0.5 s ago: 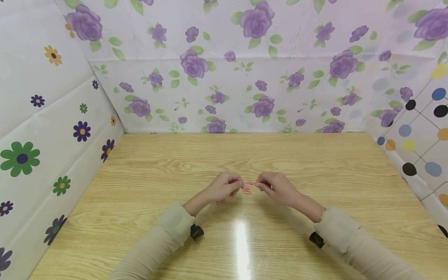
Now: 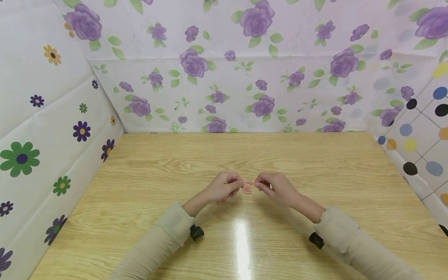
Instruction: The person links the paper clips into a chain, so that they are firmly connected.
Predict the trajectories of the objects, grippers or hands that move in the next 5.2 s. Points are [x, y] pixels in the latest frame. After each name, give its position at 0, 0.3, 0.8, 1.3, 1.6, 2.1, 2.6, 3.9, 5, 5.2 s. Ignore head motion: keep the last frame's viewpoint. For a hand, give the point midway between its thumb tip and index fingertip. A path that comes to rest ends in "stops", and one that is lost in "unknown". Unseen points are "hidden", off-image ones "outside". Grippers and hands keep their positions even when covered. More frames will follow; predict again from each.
pink paper clip chain: [244, 184] [244, 184] [241, 187] [240, 185] [238, 185] [218, 197] [217, 197] [219, 198] stops
pink paper clip: [251, 183] [251, 184] [253, 183] [250, 186] [247, 184] [235, 180] [224, 182] hidden hidden hidden
pink paper clip: [247, 192] [247, 192] [247, 192] [247, 192] [247, 192] [247, 192] [246, 191] [257, 187] [247, 185] [246, 185]
left hand: [239, 184] [239, 184] [241, 183] [245, 187] [240, 184] [227, 183] [217, 184] [225, 185] [236, 185] [236, 185]
right hand: [252, 185] [253, 187] [254, 184] [251, 186] [250, 185] [248, 188] [240, 190] [253, 184] [246, 185] [246, 185]

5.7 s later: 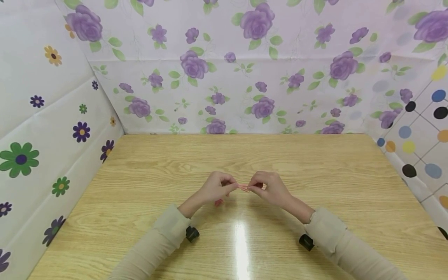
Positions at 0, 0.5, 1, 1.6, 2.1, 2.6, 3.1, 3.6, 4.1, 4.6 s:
pink paper clip: [245, 186] [247, 185] [245, 185] [243, 184] [235, 180] [230, 178] [230, 178] [232, 178] [234, 179] [236, 182]
pink paper clip: [244, 190] [244, 190] [244, 190] [244, 190] [244, 190] [243, 189] [244, 190] [247, 188] [255, 186] [259, 193]
left hand: [234, 186] [233, 184] [239, 185] [234, 185] [228, 182] [225, 179] [225, 179] [226, 179] [228, 182] [230, 183]
right hand: [245, 187] [249, 184] [246, 184] [244, 184] [244, 181] [239, 188] [241, 190] [244, 185] [252, 183] [259, 190]

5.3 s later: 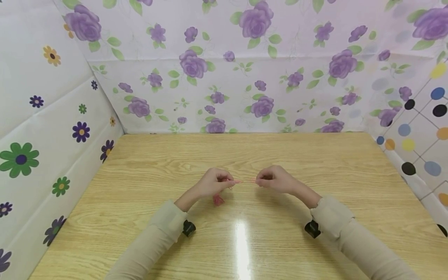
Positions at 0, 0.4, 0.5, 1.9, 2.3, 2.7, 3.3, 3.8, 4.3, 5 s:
pink paper clip: [255, 182] [247, 181] [246, 181] [243, 183] [243, 184] [244, 184] [243, 183] [247, 182] [246, 181] [244, 184]
right hand: [253, 181] [248, 180] [246, 180] [243, 184] [244, 184] [245, 184] [245, 183] [249, 183] [247, 182] [244, 185]

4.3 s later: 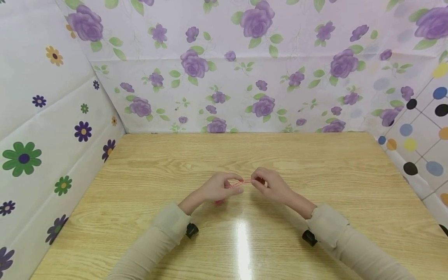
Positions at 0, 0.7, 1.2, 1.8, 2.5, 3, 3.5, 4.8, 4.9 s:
pink paper clip chain: [220, 201] [220, 200] [219, 199] [211, 199] [211, 198] [211, 199] [211, 198] [207, 196] [207, 196]
pink paper clip: [247, 180] [245, 184] [235, 180] [212, 177] [215, 177] hidden hidden hidden hidden
pink paper clip: hidden hidden [230, 187] [230, 185] [234, 183] [228, 178] [227, 177] [206, 167] [203, 167]
left hand: [240, 185] [236, 182] [229, 182] [207, 177] [210, 179] [217, 178] [216, 177] [204, 168] [200, 168]
right hand: [248, 181] [245, 184] [242, 183] [230, 186] [233, 183] [228, 177] [228, 176] [225, 192] [224, 194]

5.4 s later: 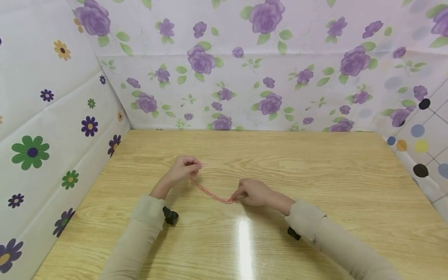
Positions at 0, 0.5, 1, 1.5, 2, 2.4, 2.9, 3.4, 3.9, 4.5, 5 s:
pink paper clip chain: [209, 193] [226, 194] [233, 192] [238, 191] [239, 191] [244, 199] [245, 199] [244, 199] [246, 198] [245, 202] [246, 197]
left hand: [199, 166] [209, 171] [209, 171] [213, 172] [218, 174] [226, 176] [236, 181] stops
right hand: [232, 198] [252, 199] [261, 194] [268, 191] [265, 191] [264, 185] [262, 182] [262, 180] [261, 182] [256, 185] [262, 180]

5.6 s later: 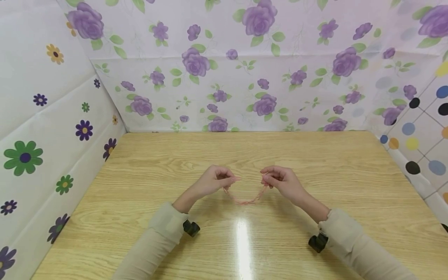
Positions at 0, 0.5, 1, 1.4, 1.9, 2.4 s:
right hand: [258, 174] [257, 179] [255, 180] [252, 178] [250, 179] [249, 181]

